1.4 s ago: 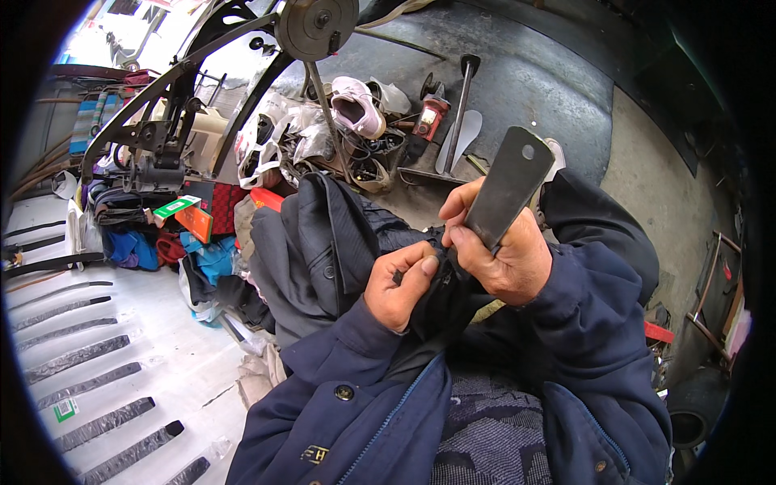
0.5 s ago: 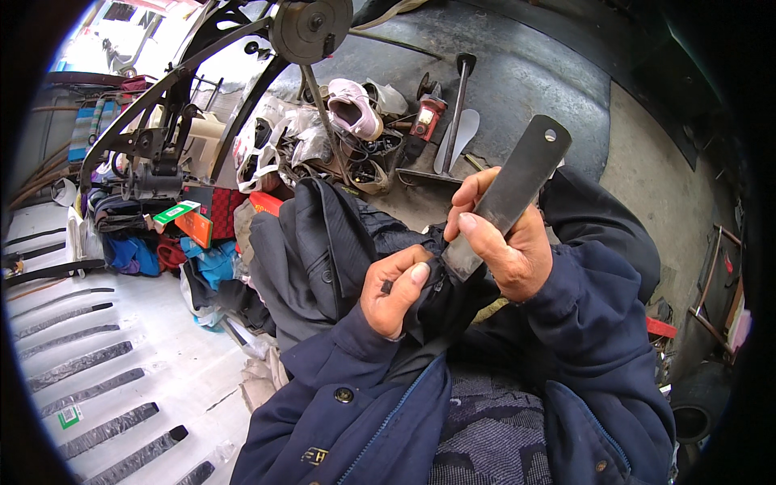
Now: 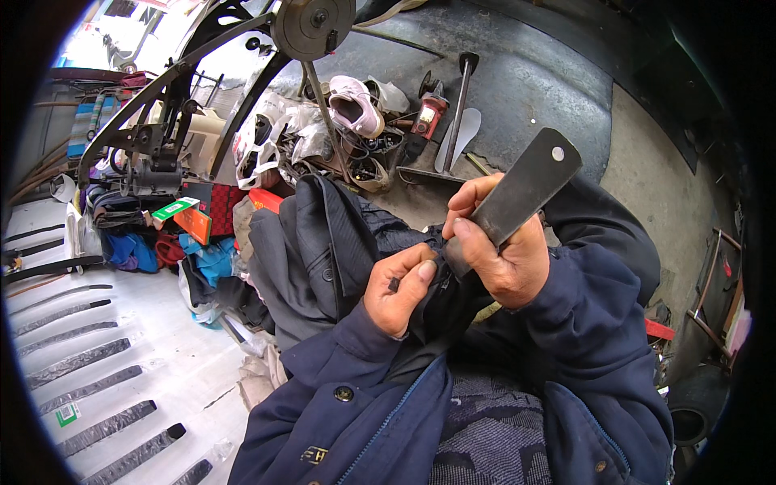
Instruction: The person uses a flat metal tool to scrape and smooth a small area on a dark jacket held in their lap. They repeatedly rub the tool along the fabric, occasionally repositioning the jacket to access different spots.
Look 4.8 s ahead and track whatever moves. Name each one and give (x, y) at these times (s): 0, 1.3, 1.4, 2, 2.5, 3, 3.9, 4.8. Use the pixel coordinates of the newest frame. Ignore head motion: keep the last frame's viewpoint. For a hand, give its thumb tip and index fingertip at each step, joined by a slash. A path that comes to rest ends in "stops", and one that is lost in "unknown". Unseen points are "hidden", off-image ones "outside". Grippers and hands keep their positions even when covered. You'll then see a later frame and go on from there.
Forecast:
flat metal blade tool: (514, 198) (512, 196) (515, 191) (484, 222) (485, 225) (482, 231) (527, 214) (525, 213)
left hand: (431, 263)/(433, 284) (431, 266)/(435, 283) (432, 270)/(434, 286) (423, 266)/(427, 283) (440, 272)/(437, 284) (431, 272)/(440, 279) (446, 269)/(447, 281) (450, 270)/(446, 278)
right hand: (464, 227)/(455, 204) (469, 217)/(460, 201) (486, 195)/(469, 197) (452, 262)/(462, 265) (458, 259)/(458, 265) (454, 256)/(453, 265) (480, 234)/(475, 201) (475, 231)/(470, 207)

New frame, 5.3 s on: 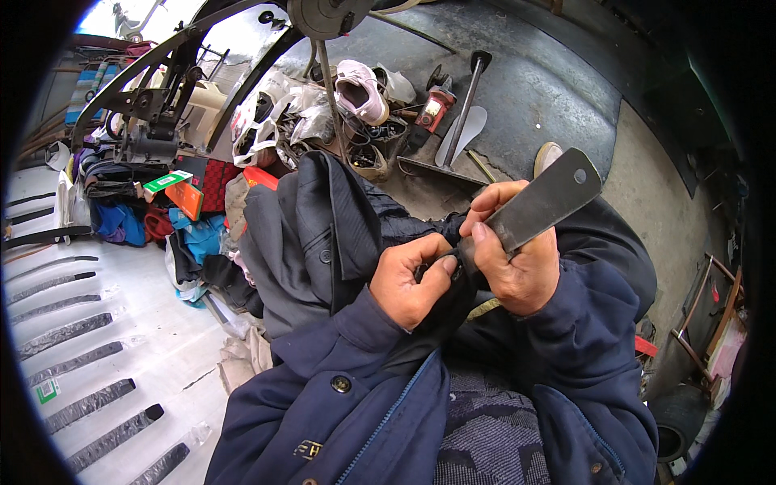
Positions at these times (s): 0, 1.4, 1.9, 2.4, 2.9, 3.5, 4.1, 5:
flat metal blade tool: (531, 210) (533, 214) (531, 211) (530, 209) (505, 212) (495, 230) (492, 228) (542, 225)
left hand: (452, 265)/(451, 271) (444, 267)/(451, 265) (445, 266)/(448, 269) (444, 268)/(447, 269) (441, 275)/(441, 271) (436, 270)/(444, 281) (447, 265)/(444, 278) (453, 268)/(450, 280)
right hand: (482, 228)/(478, 203) (481, 230)/(482, 202) (480, 234)/(480, 206) (477, 240)/(477, 211) (483, 239)/(472, 239) (467, 272)/(469, 275) (469, 271)/(469, 268) (489, 242)/(486, 212)

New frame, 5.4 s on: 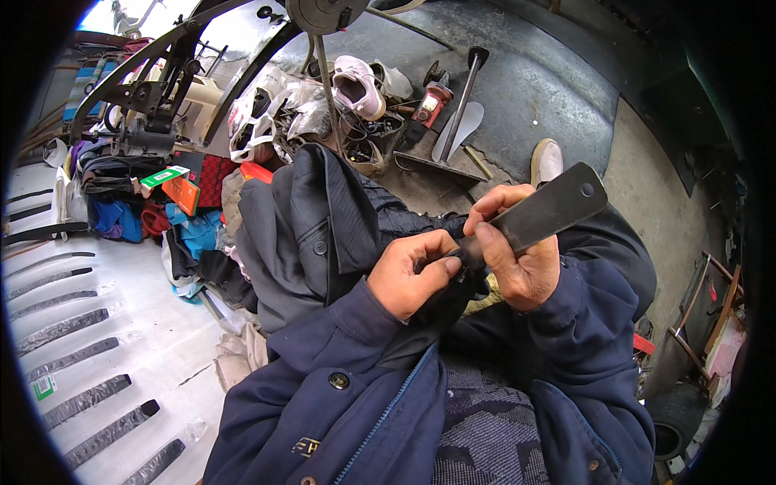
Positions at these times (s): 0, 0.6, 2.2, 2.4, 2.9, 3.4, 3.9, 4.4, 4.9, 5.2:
flat metal blade tool: (535, 216) (537, 219) (492, 216) (491, 222) (540, 203) (537, 213) (537, 215) (536, 216) (534, 209) (524, 200)
left hand: (457, 261)/(455, 272) (450, 252)/(453, 261) (446, 258)/(447, 265) (440, 260)/(445, 264) (437, 258)/(442, 264) (442, 255)/(446, 266) stops
right hand: (486, 228)/(482, 206) (482, 226)/(480, 208) (470, 245)/(469, 244) (465, 257)/(471, 259) (515, 207)/(492, 198) (491, 222)/(485, 195) (489, 221)/(484, 200) (488, 220)/(481, 203) (483, 226)/(475, 206) (498, 207)/(481, 207)

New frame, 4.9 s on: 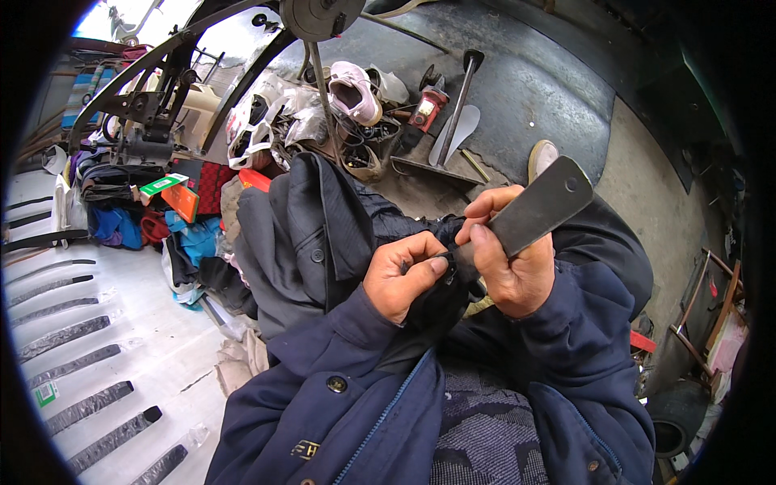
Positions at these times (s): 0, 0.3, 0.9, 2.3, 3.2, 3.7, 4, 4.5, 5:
flat metal blade tool: (529, 213) (519, 204) (484, 233) (533, 224) (535, 224) (534, 222) (536, 222) (535, 202) (494, 238)
right hand: (479, 231)/(470, 211) (493, 212)/(477, 212) (462, 274)/(466, 270) (484, 236)/(485, 200) (489, 232)/(488, 214) (487, 234)/(483, 216) (488, 234)/(486, 218) (504, 209)/(489, 199) (461, 257)/(461, 265)

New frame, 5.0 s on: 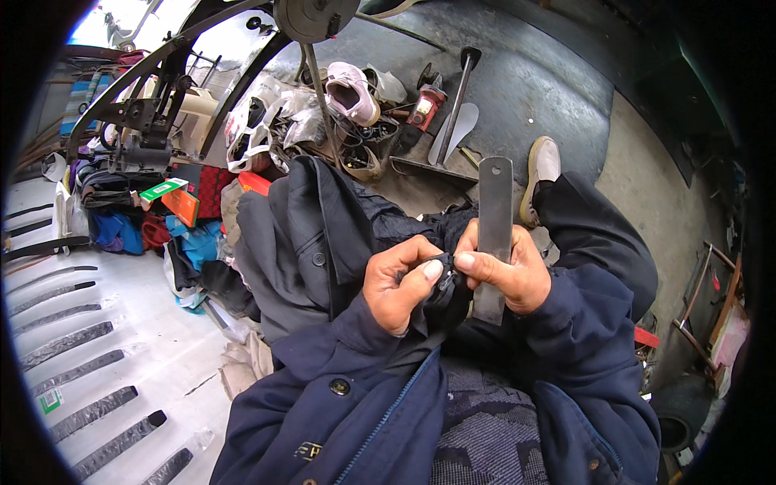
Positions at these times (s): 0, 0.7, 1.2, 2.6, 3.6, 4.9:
flat metal blade tool: (493, 238) (536, 218) (536, 219) (487, 264) (493, 307) (530, 296)
dark gray jacket: (346, 242) (345, 242) (344, 243) (341, 259) (357, 277) (355, 268)
left hand: (436, 266)/(446, 273) (445, 267)/(448, 277) (448, 264)/(449, 275) (435, 307)/(438, 301) (431, 333)/(432, 341) (453, 332)/(444, 335)
right hand: (460, 257)/(461, 266) (502, 232)/(493, 192) (488, 239)/(481, 205) (467, 310)/(473, 313) (455, 338)/(457, 338) (482, 308)/(483, 274)

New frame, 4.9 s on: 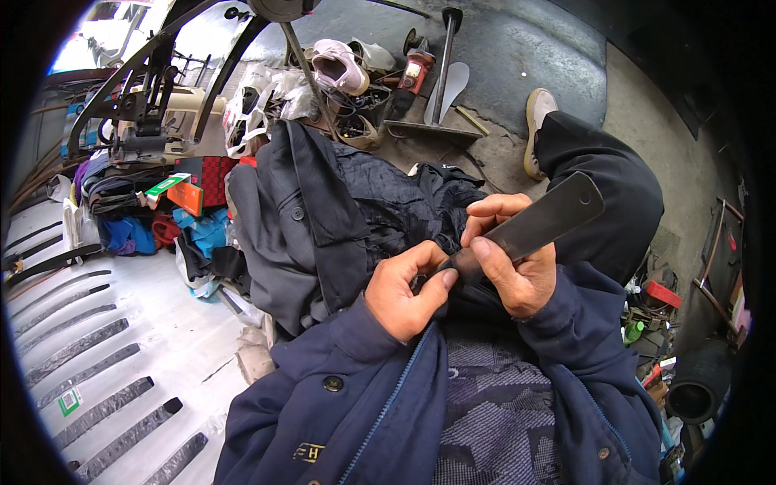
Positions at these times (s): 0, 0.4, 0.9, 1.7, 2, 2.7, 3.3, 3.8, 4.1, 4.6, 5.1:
flat metal blade tool: (531, 227) (533, 221) (536, 231) (538, 249) (537, 246) (492, 232) (499, 232) (499, 230) (529, 212) (498, 224) (494, 229)
left hand: (454, 278)/(446, 283) (444, 265)/(447, 273) (445, 263)/(447, 271) (442, 260)/(445, 269) (441, 262)/(445, 270) (432, 264)/(437, 271) (441, 259)/(435, 269) (437, 263)/(435, 267) (441, 264)/(443, 266) (439, 262)/(433, 248) (445, 258)/(441, 261)
right hand: (479, 244)/(476, 207) (486, 238)/(485, 199) (476, 246)/(475, 216) (469, 250)/(476, 238) (472, 247)/(476, 234) (462, 263)/(467, 259) (464, 262)/(467, 260) (469, 255)/(466, 256) (505, 212)/(483, 215) (468, 260)/(467, 256) (465, 256)/(467, 264)

